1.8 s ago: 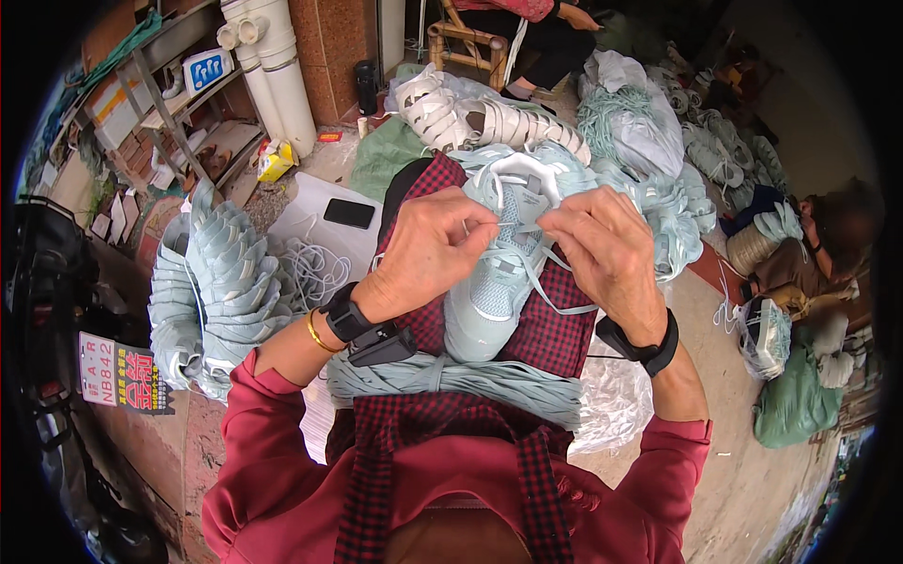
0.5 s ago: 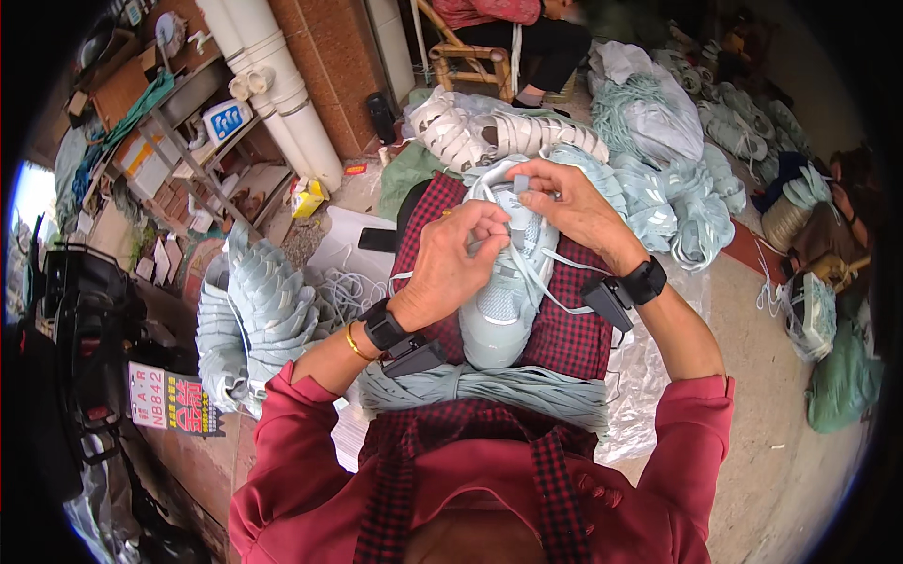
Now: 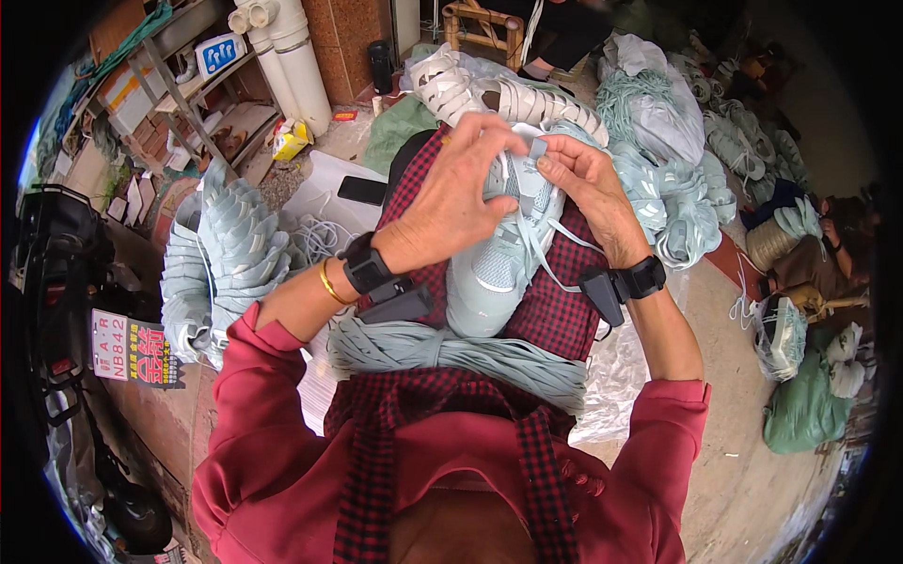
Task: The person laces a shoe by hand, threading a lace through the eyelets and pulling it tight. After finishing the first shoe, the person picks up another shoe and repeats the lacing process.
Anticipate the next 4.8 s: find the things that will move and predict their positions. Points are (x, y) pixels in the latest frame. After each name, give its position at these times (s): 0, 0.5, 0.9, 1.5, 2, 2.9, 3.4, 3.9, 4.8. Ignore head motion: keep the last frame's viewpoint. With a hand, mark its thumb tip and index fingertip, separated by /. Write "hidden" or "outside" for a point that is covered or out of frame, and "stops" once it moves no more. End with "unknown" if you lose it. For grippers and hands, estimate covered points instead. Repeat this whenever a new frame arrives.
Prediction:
light blue shoelace: (529, 234) (521, 230) (537, 216) (555, 237) (526, 230) (510, 212) (498, 208) (507, 212) (525, 214)
left hand: (505, 196)/(524, 143) (505, 205)/(551, 150) (519, 194)/(552, 159) (533, 216)/(487, 200) (485, 200)/(476, 200) (477, 181)/(460, 168) (429, 142)/(421, 141) (466, 234)/(467, 218) (503, 233)/(526, 170)
right hand: (536, 163)/(529, 151) (544, 220)/(546, 187) (624, 207)/(620, 188) (640, 211)/(635, 204) (549, 193)/(557, 195) (562, 207)/(555, 182) (543, 209)/(549, 201) (540, 208)/(547, 200) (613, 216)/(619, 209)

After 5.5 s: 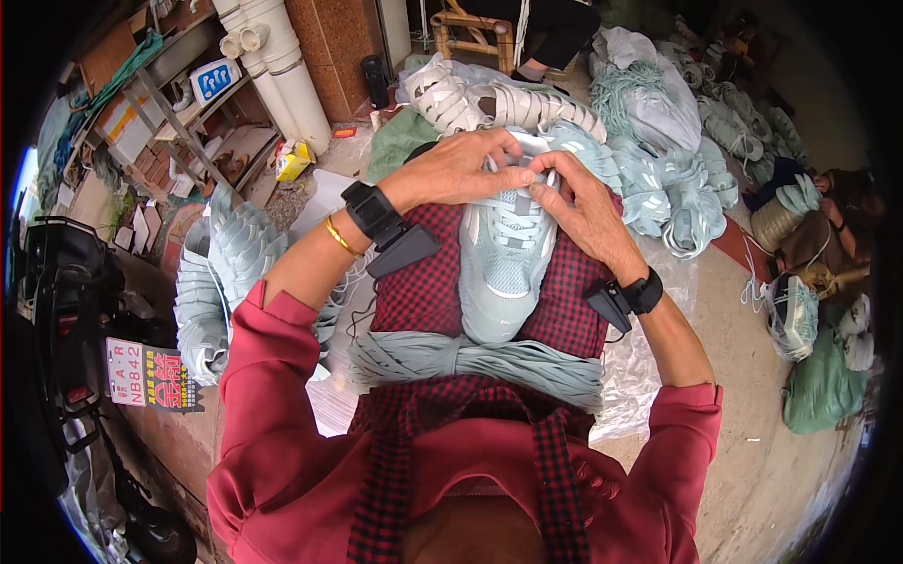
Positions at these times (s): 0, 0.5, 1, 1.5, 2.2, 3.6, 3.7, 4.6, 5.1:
light blue shoelace: (515, 214) (518, 208) (520, 210) (520, 206) (522, 211) (497, 215) (493, 219) (497, 215) (515, 206)
left hand: (527, 178)/(514, 146) (499, 164)/(489, 144) (460, 193)/(452, 170) (241, 115)/(245, 103) (260, 138)/(262, 118) (484, 193)/(484, 174) (486, 193)/(487, 175) (481, 193)/(483, 186) (422, 148)/(446, 155)
right hand: (538, 190)/(537, 173) (559, 197)/(567, 163) (566, 226)/(568, 207) (742, 228)/(737, 215) (725, 237)/(724, 221) (553, 173)/(538, 160) (520, 177)/(505, 166) (512, 192)/(506, 173) (629, 154)/(621, 151)

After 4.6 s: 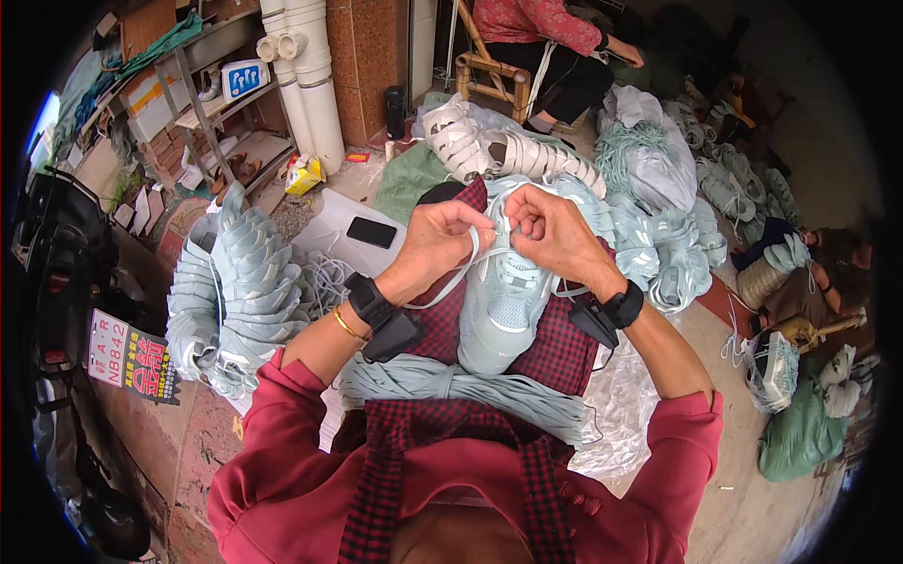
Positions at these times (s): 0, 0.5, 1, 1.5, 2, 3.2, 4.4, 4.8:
light blue shoelace: (501, 257) (519, 250) (524, 251) (533, 256) (536, 260) (540, 251) (523, 248) (521, 243)
left hand: (489, 235)/(491, 228) (442, 186)/(462, 196) (444, 219)/(462, 193) (533, 232)/(532, 229) (528, 240)/(534, 241) (511, 213)/(513, 216) (477, 214)/(472, 209) (458, 204)/(452, 198)
right hand: (517, 237)/(514, 219) (626, 211)/(620, 208) (612, 247)/(604, 220) (547, 259)/(553, 240) (547, 254)/(552, 243) (552, 214)/(549, 231) (570, 245)/(570, 228) (560, 271)/(569, 264)

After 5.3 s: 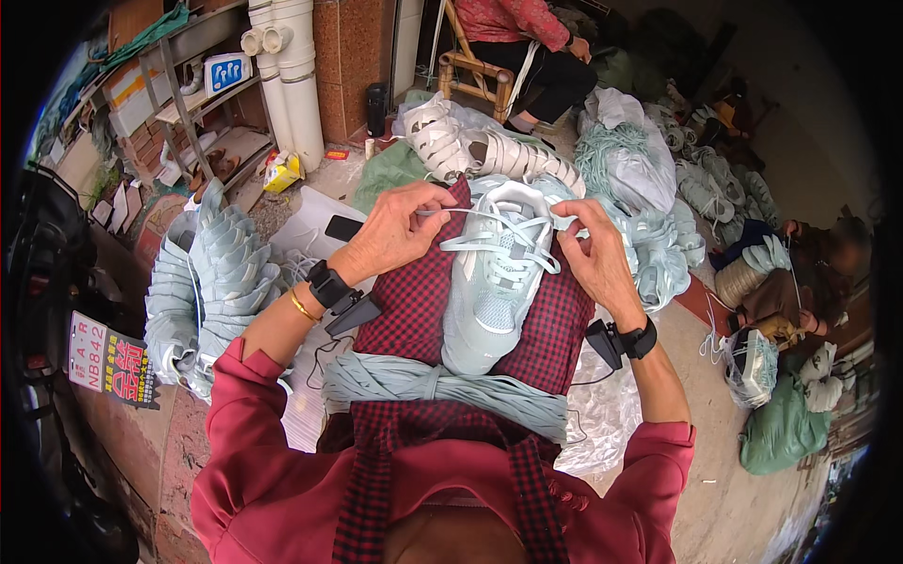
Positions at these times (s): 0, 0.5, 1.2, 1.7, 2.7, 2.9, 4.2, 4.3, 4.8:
left hand: (446, 214)/(449, 203) (440, 218)/(441, 212) (422, 202)/(428, 190) (396, 187)/(402, 176) (436, 170)/(451, 162) (507, 210)/(516, 208) (434, 172)/(444, 167) (429, 186)/(434, 177) (475, 218)/(474, 215)
right hand: (562, 232)/(557, 215) (593, 225)/(599, 227) (537, 255)/(545, 251) (594, 259)/(594, 248) (604, 252)/(607, 244) (543, 242)/(544, 234) (553, 250)/(543, 234) (558, 261)/(554, 240) (569, 238)/(551, 224)

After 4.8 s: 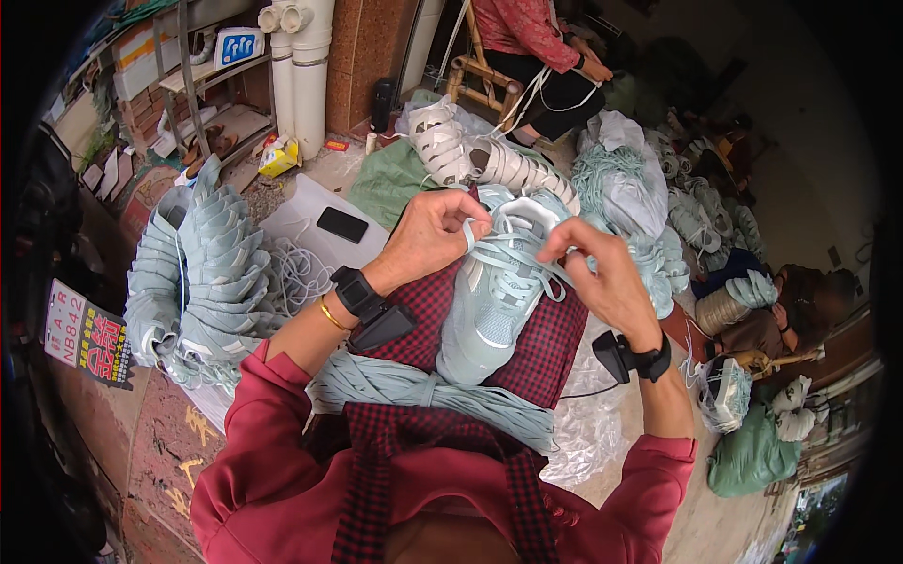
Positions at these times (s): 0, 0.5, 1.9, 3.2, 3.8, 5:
light blue shoe upper: (497, 295) (491, 297) (503, 301) (608, 283) (555, 397) (526, 257)
light blue shoelace: (512, 264) (503, 261) (542, 265) (647, 276) (626, 416) (554, 247)
light blue shoe upper: hidden hidden hidden (492, 299) (478, 284) (413, 218)
left hand: (486, 228)/(484, 225) (490, 236)/(488, 230) (524, 299)/(552, 195) (488, 216)/(494, 209) (529, 219)/(510, 217) (391, 118)/(434, 121)
right hand: (577, 259)/(561, 244) (528, 242)/(518, 212) (578, 252)/(585, 253) (639, 254)/(614, 235) (622, 369)/(583, 339) (576, 222)/(580, 217)

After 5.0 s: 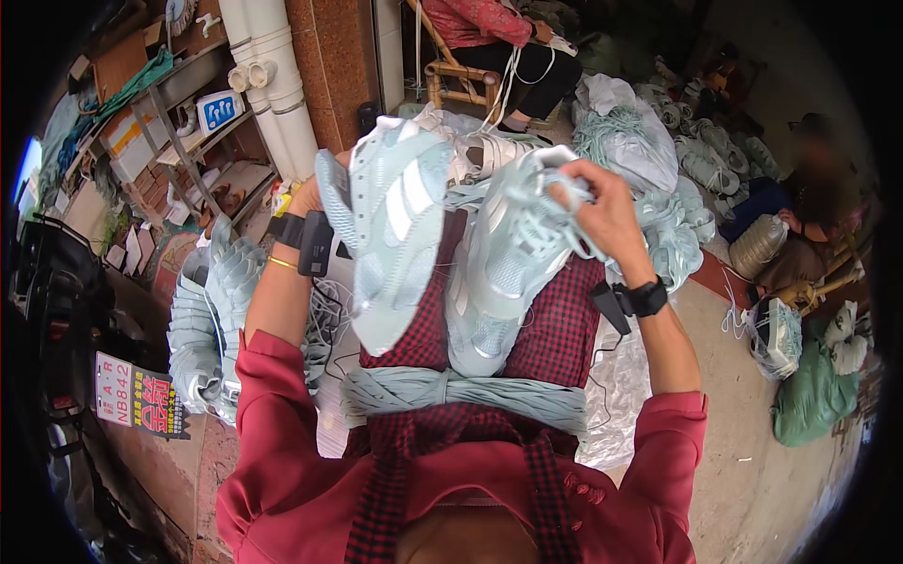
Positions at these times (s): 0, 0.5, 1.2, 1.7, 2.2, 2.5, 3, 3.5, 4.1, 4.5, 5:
light blue shoe upper: (391, 230) (488, 255) (493, 280) (491, 279) (495, 281) (497, 279) (496, 266) stops
light blue shoelace: hidden hidden hidden hidden hidden hidden (498, 376) (577, 289) (493, 175) (522, 237) (562, 339)
left hand: (354, 145)/(397, 135) (496, 165)/(488, 175) (509, 255)/(503, 198) (498, 251)/(493, 183) (502, 297)/(484, 198) (456, 301)/(470, 248) (463, 343)/(472, 336) (454, 305)/(467, 333) (243, 291)/(305, 352) (598, 356)/(580, 359) (546, 347)/(524, 351)
right hand: (559, 191)/(564, 186) (559, 240)/(551, 209) (528, 268)/(526, 216) (521, 259)/(524, 222) (520, 251)/(518, 214) (538, 306)/(539, 286) (526, 383)/(528, 372) (692, 265)/(692, 278) (677, 325)/(680, 325) (619, 279)/(583, 270) (575, 326)/(574, 326)

